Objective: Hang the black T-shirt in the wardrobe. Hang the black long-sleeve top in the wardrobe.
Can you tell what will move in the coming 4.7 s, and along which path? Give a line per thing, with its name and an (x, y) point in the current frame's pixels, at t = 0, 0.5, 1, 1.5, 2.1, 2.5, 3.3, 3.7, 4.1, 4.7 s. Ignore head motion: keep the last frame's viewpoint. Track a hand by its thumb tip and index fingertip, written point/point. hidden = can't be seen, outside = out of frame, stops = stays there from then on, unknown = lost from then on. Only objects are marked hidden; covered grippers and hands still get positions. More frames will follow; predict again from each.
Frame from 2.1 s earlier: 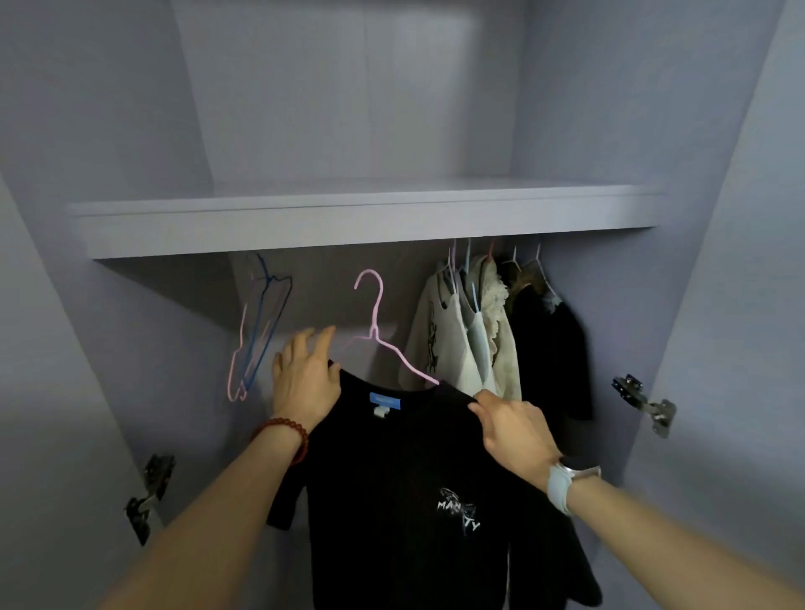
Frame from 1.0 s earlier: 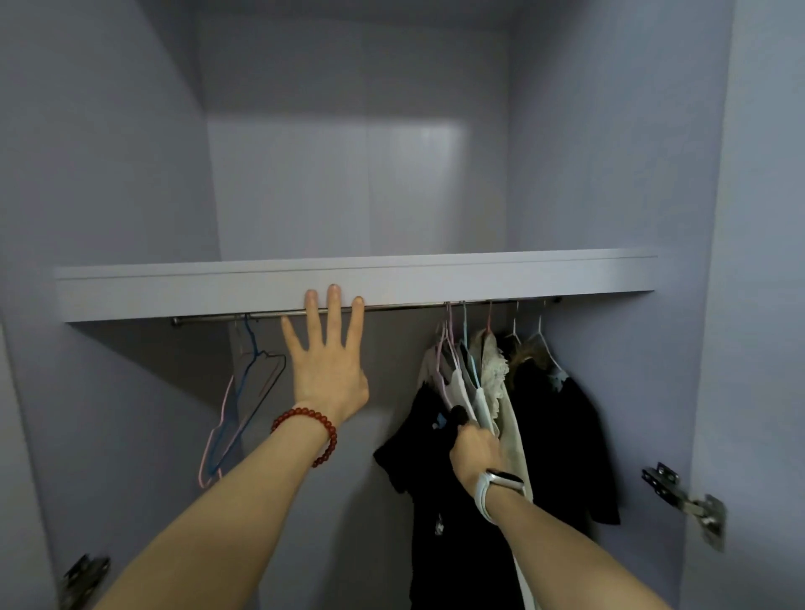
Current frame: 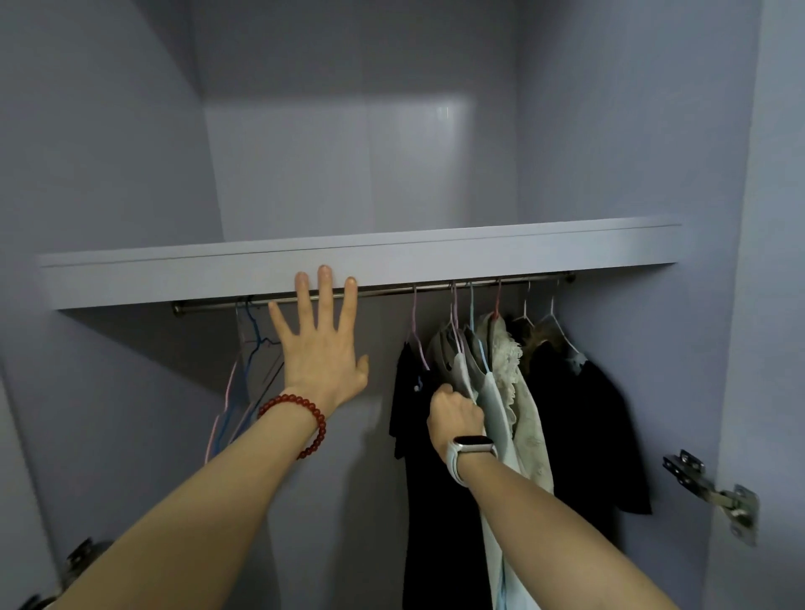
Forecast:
black T-shirt with small white logo: (434, 491) (444, 526) stops
left hand: (372, 348)/(346, 271) (402, 412)/(385, 358) unknown
right hand: (448, 404)/(446, 395) (484, 472)/(471, 453) unknown

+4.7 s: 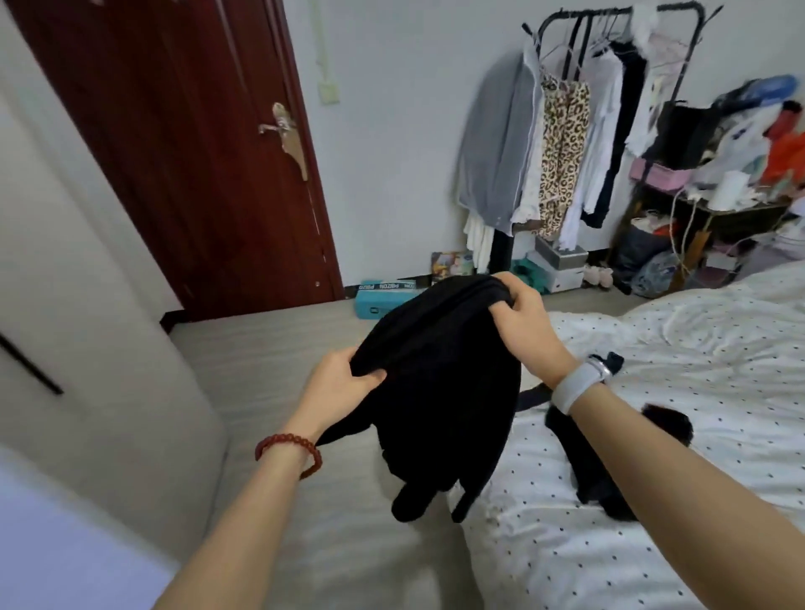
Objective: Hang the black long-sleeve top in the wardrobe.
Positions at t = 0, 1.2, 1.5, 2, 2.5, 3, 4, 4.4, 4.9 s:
black long-sleeve top: (440, 384) outside outside hidden hidden hidden hidden hidden hidden
left hand: (386, 373)/(384, 361) outside outside unknown
right hand: (485, 295)/(471, 293) (190, 494)/(154, 489) outside outside unknown

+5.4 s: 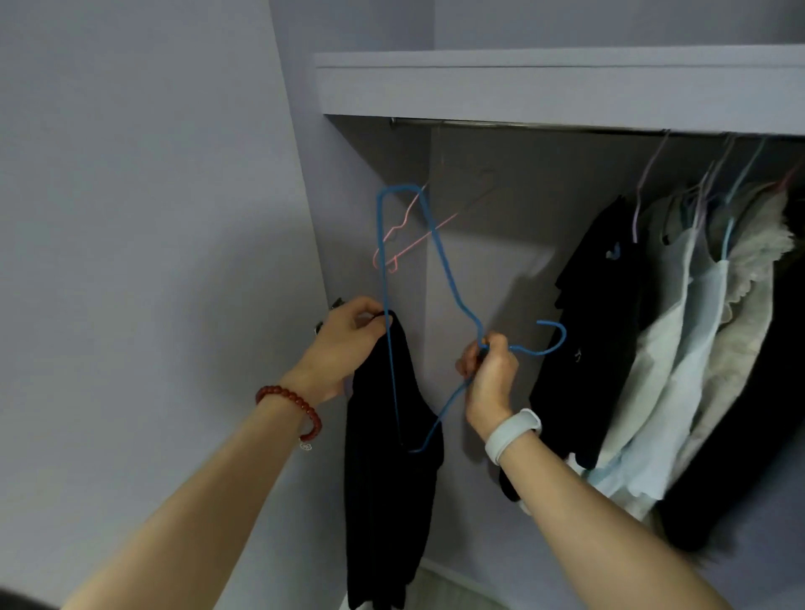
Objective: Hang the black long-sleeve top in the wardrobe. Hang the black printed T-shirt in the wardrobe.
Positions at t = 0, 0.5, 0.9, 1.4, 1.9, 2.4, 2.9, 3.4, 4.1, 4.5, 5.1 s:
black long-sleeve top: (392, 465) (425, 464) (432, 453) (436, 418) (456, 444) (471, 451) (464, 461) (514, 418) (570, 341) (562, 348) (525, 459)
blue hanger: (440, 327) (439, 369) (474, 362) (542, 320) (550, 329) (503, 324) (475, 325) (546, 258) (605, 185) (616, 189) (627, 195)
left hand: (387, 317)/(389, 322) (333, 342)/(340, 339) (363, 342)/(362, 337) (336, 314)/(349, 310) (365, 308)/(372, 294) (418, 321)/(416, 336) (396, 327)/(398, 334) (449, 258)/(449, 220) (512, 185)/(538, 100) (513, 186)/(541, 96) (658, 519)/(672, 483)
right hand: (482, 341)/(479, 353) (433, 341)/(449, 368) (479, 326)/(491, 358) (570, 290)/(567, 323) (557, 289)/(557, 325) (504, 285)/(505, 307) (580, 371)/(590, 379) (575, 312)/(570, 334) (600, 251)/(605, 251) (593, 254)/(598, 258) outside/(715, 598)

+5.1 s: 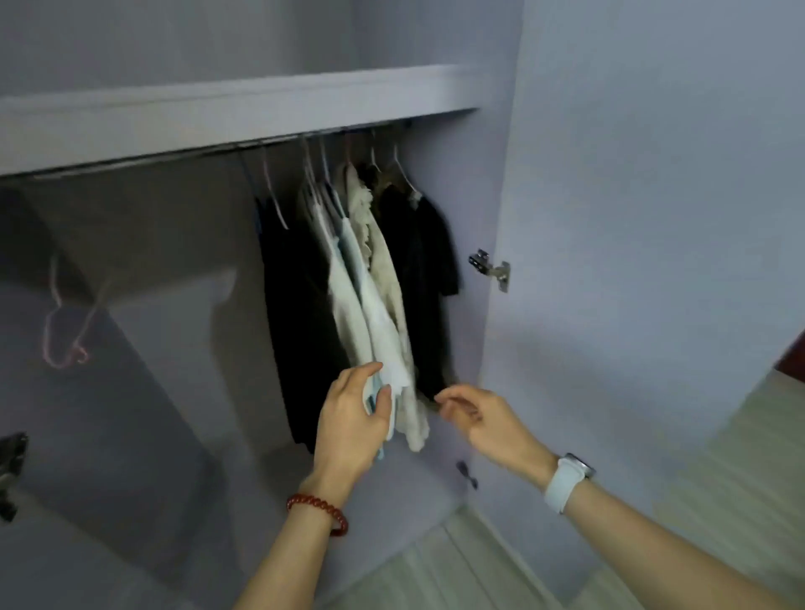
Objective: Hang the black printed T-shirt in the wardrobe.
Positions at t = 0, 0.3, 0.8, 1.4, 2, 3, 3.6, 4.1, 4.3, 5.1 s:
black T-shirt with gold print: hidden outside hidden outside outside (414, 505) (322, 418) (240, 420) (151, 442) (106, 477)
pink hanger with metal hook: (73, 314) (73, 314) (73, 314) (73, 314) (73, 314) (73, 314) (73, 314) (73, 314) (73, 314) (71, 244)
left hand: (384, 386)/(381, 362) (696, 554)/(700, 534) outside outside outside (346, 485)/(303, 464) (257, 366)/(262, 385) (147, 400)/(145, 411) (55, 366)/(44, 387) (35, 402)/(28, 417)
right hand: (446, 405)/(430, 403) outside unknown

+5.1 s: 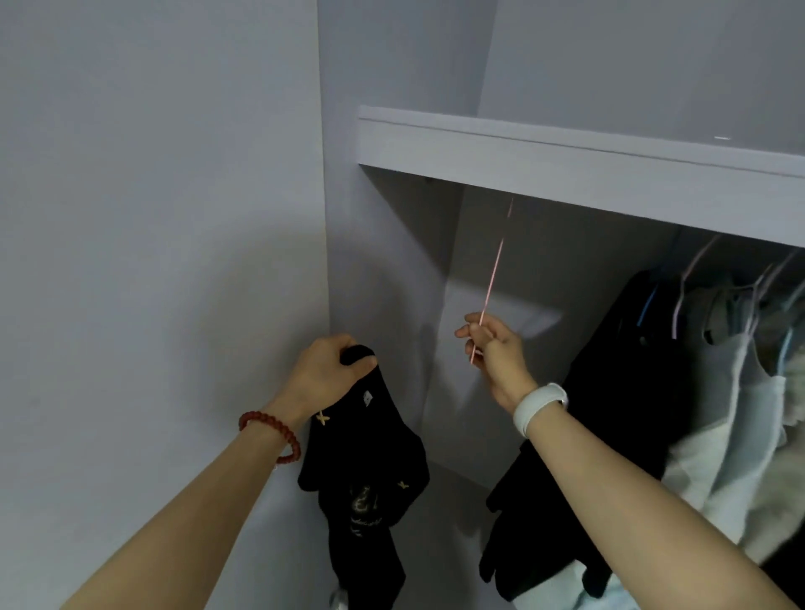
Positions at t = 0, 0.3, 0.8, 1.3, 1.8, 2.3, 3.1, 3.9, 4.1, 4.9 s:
black T-shirt with gold print: (365, 478) (362, 536) (349, 590) (349, 588) (337, 600) (382, 535) (367, 543) (408, 518) (412, 519) (417, 512)
pink hanger with metal hook: (492, 283) (505, 421) (501, 470) (524, 407) (459, 351) (451, 401) (440, 399) (453, 414) (456, 408) (454, 407)
left hand: (373, 358)/(363, 366) (369, 415)/(367, 420) (364, 452)/(365, 454) (355, 449)/(357, 453) (363, 445)/(369, 450) (271, 410)/(284, 413) (258, 396)/(269, 398) (291, 404)/(310, 406) (284, 407)/(307, 403) (283, 394)/(301, 386)
right hand: (473, 332)/(465, 322) (479, 452)/(489, 439) (484, 465)/(489, 482) (515, 422)/(516, 451) (522, 390)/(504, 413) (509, 376)/(488, 406) (504, 383)/(490, 415) (512, 388)/(503, 412) (524, 381)/(512, 401) (508, 381)/(500, 403)

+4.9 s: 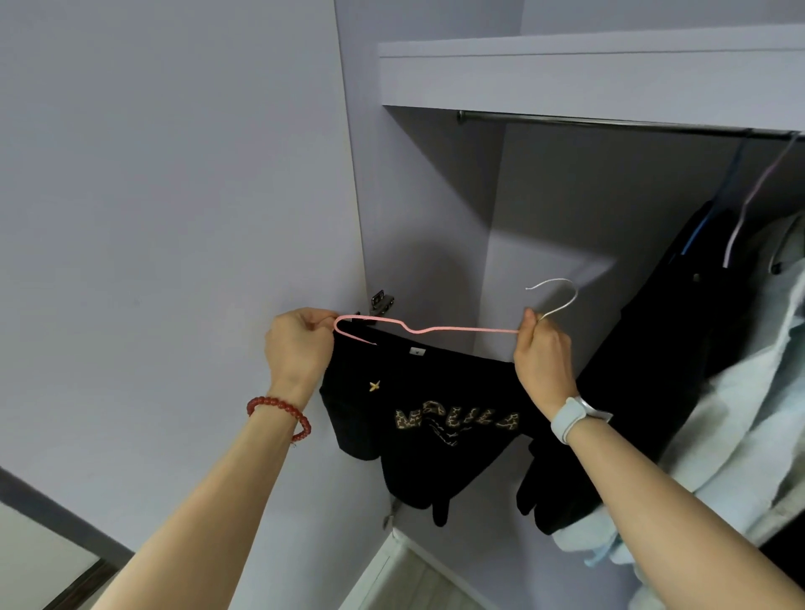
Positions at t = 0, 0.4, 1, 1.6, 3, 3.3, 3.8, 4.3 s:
black T-shirt with gold print: (440, 421) (455, 425) (481, 420) (461, 416) (561, 377) (573, 361) (580, 334) (564, 349)
pink hanger with metal hook: (484, 342) (487, 353) (538, 341) (462, 314) (605, 225) (633, 206) (640, 196) (634, 179)
left hand: (323, 318)/(338, 312) (370, 322)/(382, 315) (342, 346)/(350, 308) (383, 330)/(394, 333) (505, 227)/(520, 175) (552, 188)/(596, 92) (556, 201)/(595, 95) (511, 284)/(515, 236)
right hand: (531, 310)/(525, 333) (489, 323)/(494, 349) (552, 322)/(550, 340) (581, 333)/(572, 328) (673, 332)/(673, 339) (655, 292)/(658, 303) (635, 275)/(638, 278) (596, 344)/(604, 326)

